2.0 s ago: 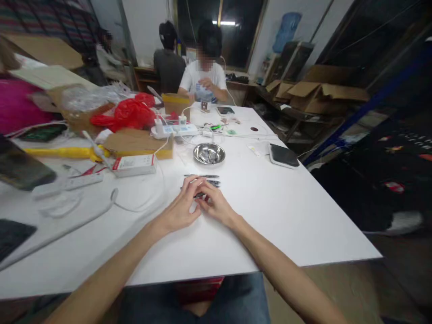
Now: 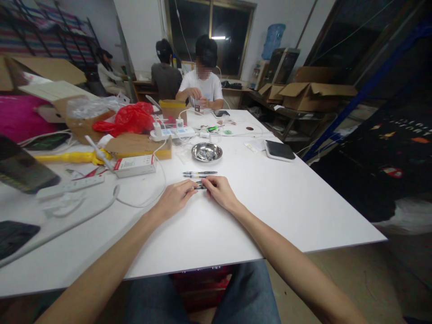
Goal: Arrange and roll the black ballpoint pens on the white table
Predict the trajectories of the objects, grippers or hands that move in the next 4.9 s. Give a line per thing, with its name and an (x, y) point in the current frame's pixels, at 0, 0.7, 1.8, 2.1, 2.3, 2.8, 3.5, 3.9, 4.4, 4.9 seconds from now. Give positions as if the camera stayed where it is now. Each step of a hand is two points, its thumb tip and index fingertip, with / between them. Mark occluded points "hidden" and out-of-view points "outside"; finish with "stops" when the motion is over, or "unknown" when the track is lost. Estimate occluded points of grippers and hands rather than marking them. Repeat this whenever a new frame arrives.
left hand: (197, 190)/(198, 189) (196, 188)/(197, 186) (194, 187)/(196, 187) (193, 187)/(191, 190) (193, 188)/(191, 189) (195, 187)/(196, 187) (190, 188)/(193, 181) (194, 189)/(192, 172) (193, 190)/(193, 175) (179, 170)/(182, 163)
right hand: (202, 179)/(204, 190) (199, 184)/(199, 183) (203, 180)/(201, 186) (200, 184)/(199, 185) (201, 183)/(202, 191) (205, 181)/(206, 190) (205, 189)/(205, 180) (201, 193)/(205, 167) (203, 188)/(203, 169) (207, 176)/(207, 164)

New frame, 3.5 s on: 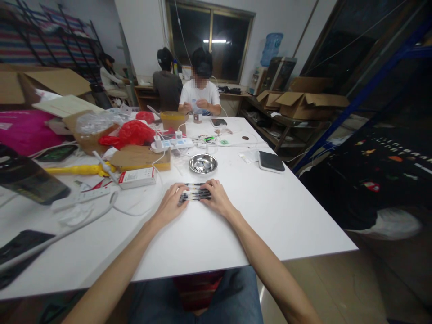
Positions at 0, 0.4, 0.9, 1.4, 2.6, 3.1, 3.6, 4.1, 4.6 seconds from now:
left hand: (187, 200)/(190, 193) (190, 201)/(189, 184) (189, 201)/(189, 187) (177, 185)/(180, 176) (187, 199)/(192, 189) (189, 200)/(192, 191) (185, 196)/(190, 188) (189, 198)/(194, 188) (190, 197)/(194, 190)
right hand: (201, 200)/(200, 192) (197, 204)/(201, 180) (198, 200)/(199, 182) (202, 189)/(202, 178) (198, 200)/(197, 190) (200, 199)/(201, 189) (203, 197)/(200, 188) (201, 196)/(200, 188) (201, 196)/(197, 185)

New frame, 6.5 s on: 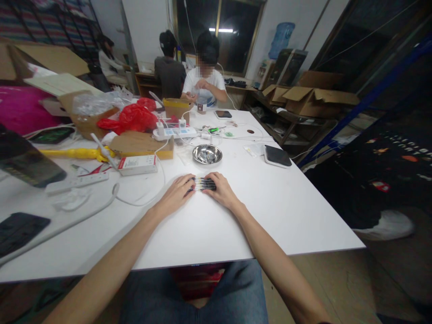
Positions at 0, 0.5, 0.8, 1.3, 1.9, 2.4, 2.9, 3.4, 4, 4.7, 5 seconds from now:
black pen section with refill: hidden hidden hidden hidden hidden hidden hidden hidden hidden (207, 185) (217, 177)
left hand: (194, 191)/(196, 190) (193, 185)/(193, 186) (197, 190)/(195, 191) (187, 189)/(190, 193) (192, 188)/(193, 193) (194, 188)/(193, 193) (188, 186)/(190, 191) (189, 186)/(189, 191) (187, 187)/(187, 193) (201, 191)/(199, 198) (196, 187)/(200, 189)
right hand: (202, 191)/(203, 179) (203, 183)/(204, 184) (199, 186)/(201, 193) (199, 187)/(199, 192) (198, 188)/(196, 190) (199, 188)/(197, 191) (206, 185)/(202, 184) (206, 182)/(205, 183) (212, 184)/(211, 187) (201, 185)/(201, 188) (219, 171)/(218, 176)

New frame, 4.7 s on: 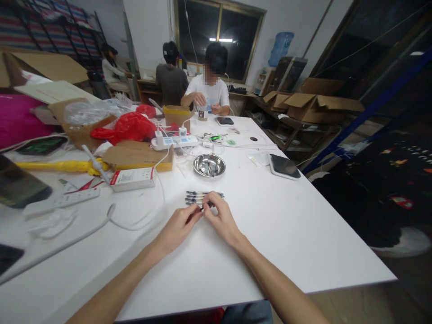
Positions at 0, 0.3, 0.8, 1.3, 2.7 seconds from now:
black ballpoint pen: (201, 210) (195, 206) (192, 215) (188, 234) (187, 237)
black pen section with refill: (210, 206) (222, 197) (205, 227) (202, 234) (198, 230)
left hand: (203, 212)/(201, 219) (197, 208)/(202, 209) (191, 214)/(190, 212) (191, 217)/(191, 217) (190, 217)/(193, 215)
right hand: (204, 206)/(203, 209) (224, 190)/(223, 195) (203, 232)/(204, 233) (200, 227)/(196, 228) (197, 233)/(194, 235)

